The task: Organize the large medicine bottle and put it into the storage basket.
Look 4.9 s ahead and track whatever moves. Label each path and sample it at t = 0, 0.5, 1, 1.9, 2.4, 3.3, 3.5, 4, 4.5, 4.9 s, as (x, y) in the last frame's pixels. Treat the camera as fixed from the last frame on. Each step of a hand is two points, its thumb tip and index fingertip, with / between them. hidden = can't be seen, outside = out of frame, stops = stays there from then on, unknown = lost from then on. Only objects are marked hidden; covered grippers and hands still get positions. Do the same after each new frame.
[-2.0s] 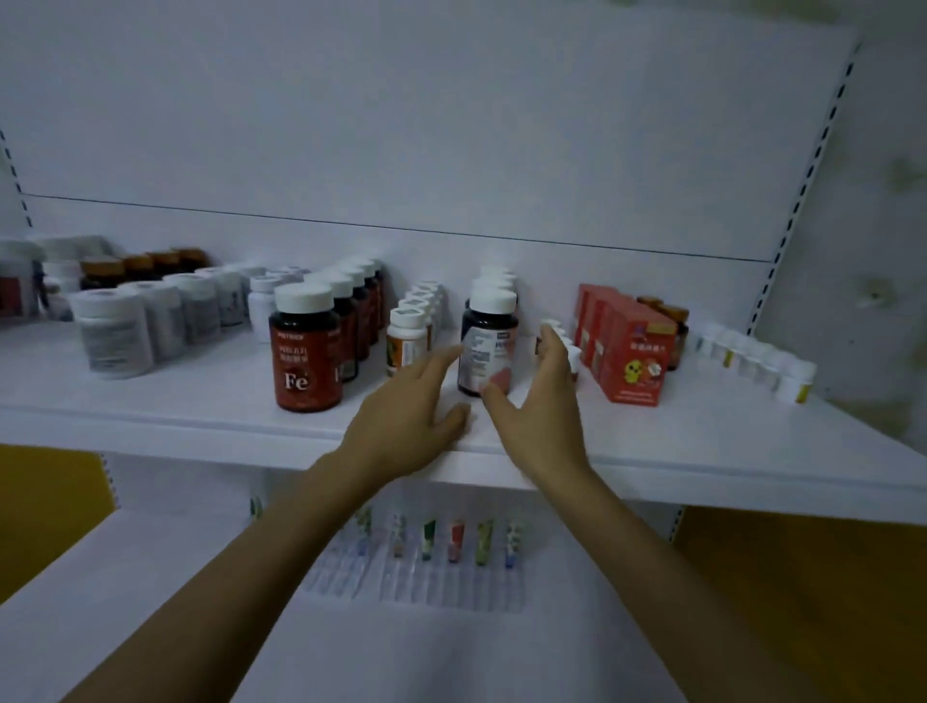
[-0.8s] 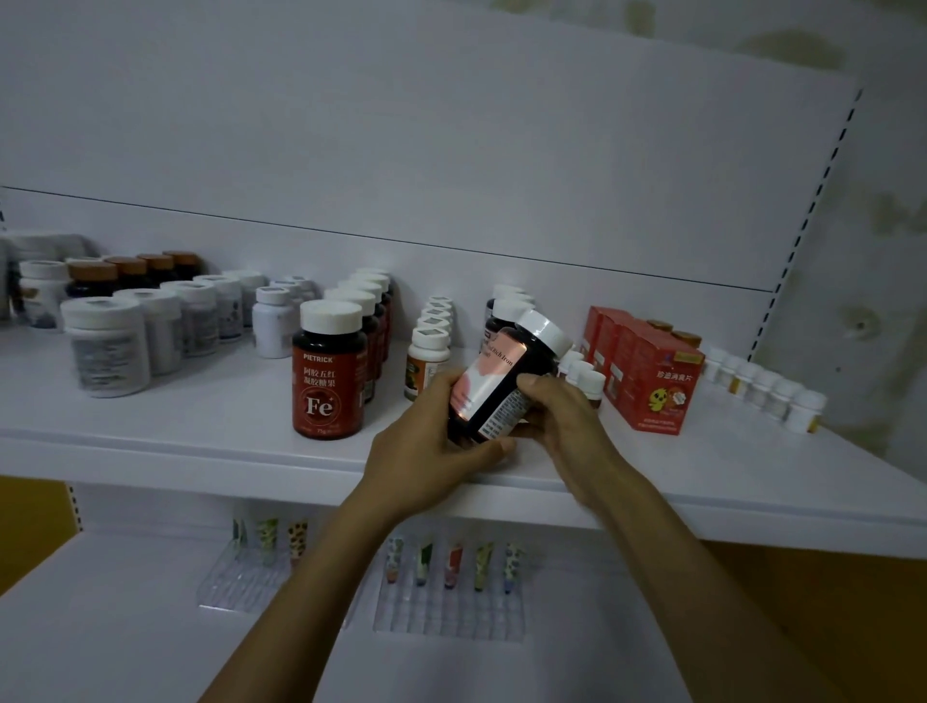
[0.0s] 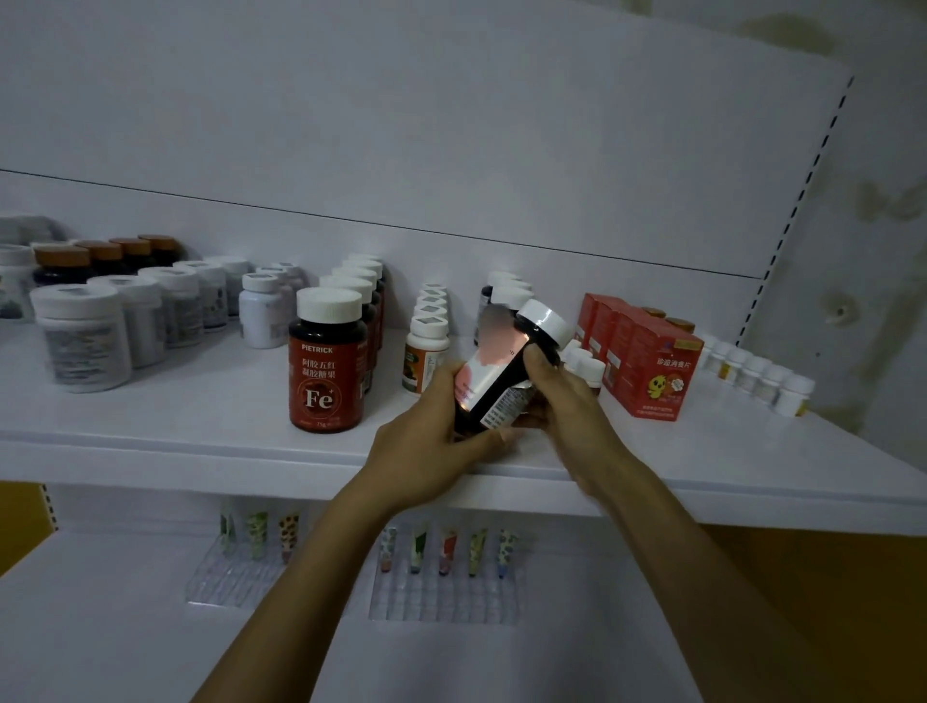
dark bottle with pink and white label: (510, 370) (776, 538) hidden hidden outside outside outside outside hidden hidden
left hand: (513, 432)/(485, 361) (805, 590)/(741, 516) unknown
right hand: (525, 348)/(499, 348) (844, 561)/(749, 498) unknown

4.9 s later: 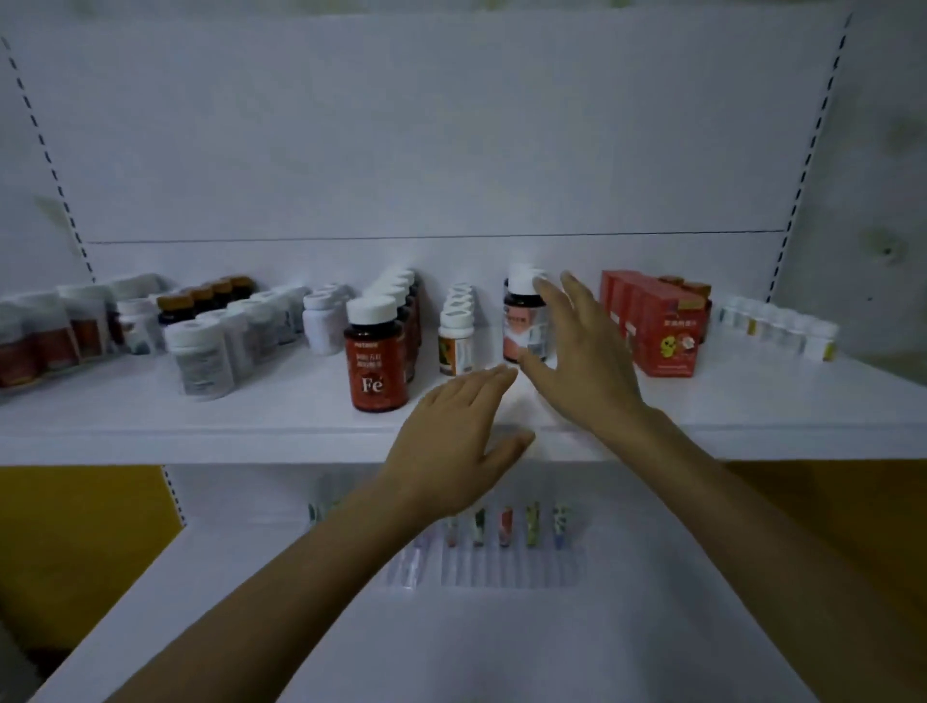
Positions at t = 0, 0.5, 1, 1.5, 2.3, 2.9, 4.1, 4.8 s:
dark bottle with pink and white label: (526, 319) (517, 310) (548, 314) (521, 352) (523, 347) (521, 340) (522, 325) (522, 301)
left hand: (538, 428)/(518, 356) (512, 352)/(520, 346) (514, 371)/(505, 343) (514, 407)/(514, 329) (523, 386)/(507, 347) (524, 379)/(510, 336) (530, 396)/(518, 348) (524, 381)/(519, 356)
right hand: (518, 343)/(541, 275) (499, 309)/(520, 280) (565, 283)/(588, 262) (534, 347)/(542, 322) (524, 338)/(533, 325) (525, 340)/(540, 321) (506, 331)/(530, 280) (503, 245)/(554, 252)

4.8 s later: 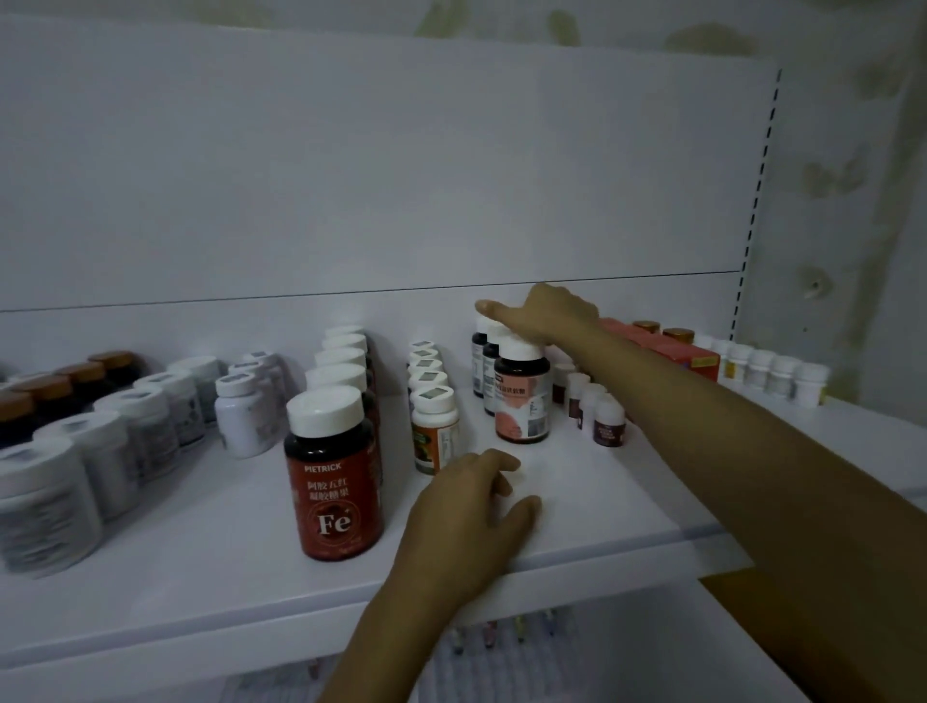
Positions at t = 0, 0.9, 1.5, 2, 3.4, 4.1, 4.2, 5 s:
dark bottle with pink and white label: (494, 368) (546, 425) (561, 462) (574, 464) (553, 256) (490, 359) (491, 372) (504, 369)
left hand: (544, 489)/(527, 449) (539, 444)/(514, 409) (553, 497)/(525, 423) (548, 507)/(518, 398) (548, 497)/(533, 436) (524, 467)/(527, 450) stops
right hand: (478, 301)/(532, 305) (601, 389)/(580, 392) (605, 500)/(582, 419) (597, 491)/(587, 417) (560, 218)/(585, 201) (475, 332)/(501, 316) (481, 344)/(507, 333) (466, 300)/(506, 300)

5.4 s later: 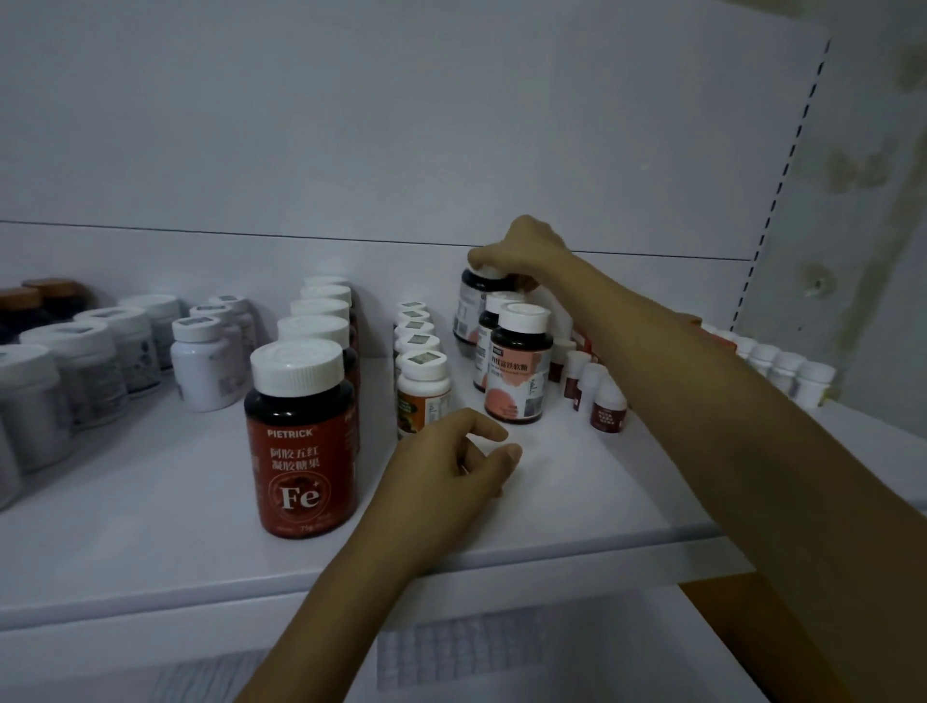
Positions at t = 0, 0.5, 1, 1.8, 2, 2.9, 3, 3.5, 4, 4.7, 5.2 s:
dark bottle with pink and white label: (481, 304) (532, 319) (585, 475) (591, 468) (599, 475) (594, 439) (606, 398) (522, 223) (479, 309) (473, 319) (473, 319)
left hand: (516, 444)/(513, 436) (559, 473)/(500, 373) (565, 539)/(527, 430) (562, 525)/(549, 424) (563, 493)/(550, 426) (545, 495)/(535, 397) (545, 483)/(513, 374) (546, 479)/(542, 443) (557, 471)/(542, 429) (559, 471)/(544, 428) (557, 475)/(541, 434)
right hand: (473, 263)/(502, 264) (578, 376)/(587, 278) (670, 434)/(590, 431) (632, 494)/(609, 418) (627, 516)/(615, 422) (635, 456)/(643, 394) (668, 422)/(662, 361) (511, 199)/(535, 177) (454, 281)/(489, 258) (481, 307)/(515, 291) (476, 270)/(510, 247)

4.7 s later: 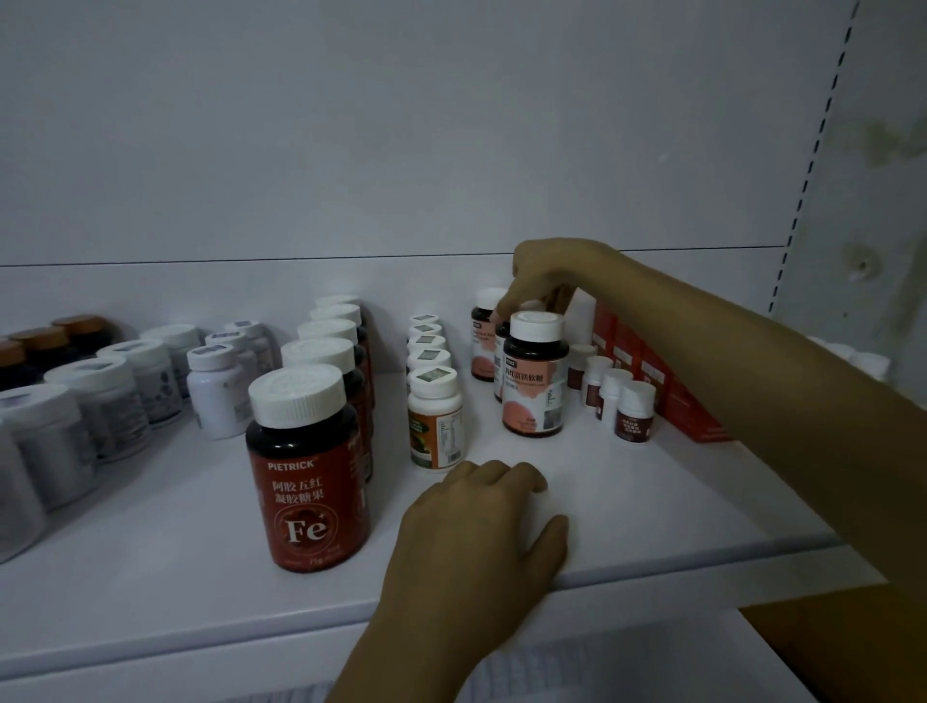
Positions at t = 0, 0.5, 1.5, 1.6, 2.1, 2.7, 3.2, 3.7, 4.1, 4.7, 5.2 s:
dark bottle with pink and white label: (504, 355) (503, 332) stops
small white bottle with orange label: (435, 417) (435, 417) (442, 426) (450, 423) (522, 456) (514, 461) (526, 466) (518, 456) (521, 460) (470, 443) (453, 429)
left hand: (576, 493)/(560, 445) (575, 497)/(557, 452) (574, 520)/(556, 489) (575, 509)/(562, 498) (543, 493)/(520, 445) (525, 497)/(492, 438) (536, 502)/(497, 425) (516, 466)/(495, 437) (530, 484)/(490, 469) (487, 467)/(438, 402) (487, 470)/(430, 374)
right hand: (492, 317)/(527, 298) (483, 281)/(519, 254) (418, 415)/(410, 366) (433, 415)/(423, 375) (548, 430)/(536, 398) (529, 483)/(516, 426) (520, 488)/(511, 432) (529, 438)/(518, 422) (534, 455)/(538, 400) (488, 508)/(476, 399) (461, 339)/(469, 350)

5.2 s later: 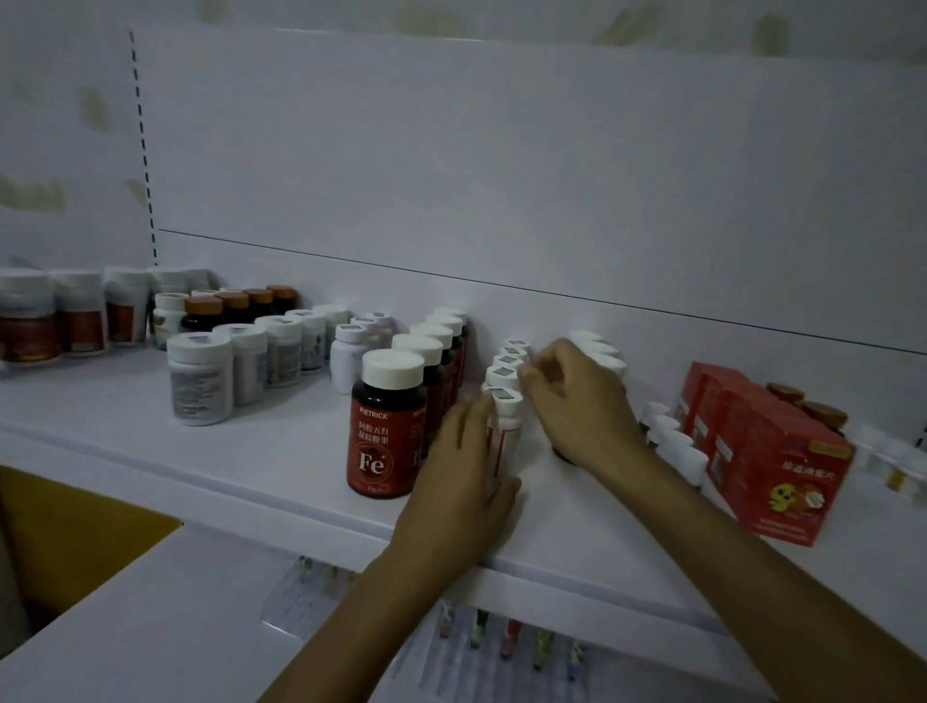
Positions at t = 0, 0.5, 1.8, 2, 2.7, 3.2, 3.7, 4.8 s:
small white bottle with orange label: (501, 378) (502, 366) (577, 503) (583, 509) outside hidden hidden hidden
left hand: (518, 472)/(492, 382) (522, 473)/(500, 384) (582, 546)/(552, 480) (589, 554)/(560, 481) outside unknown
right hand: (522, 361)/(528, 372) (500, 332)/(532, 337) (572, 546)/(571, 471) (577, 542)/(577, 476) outside unknown

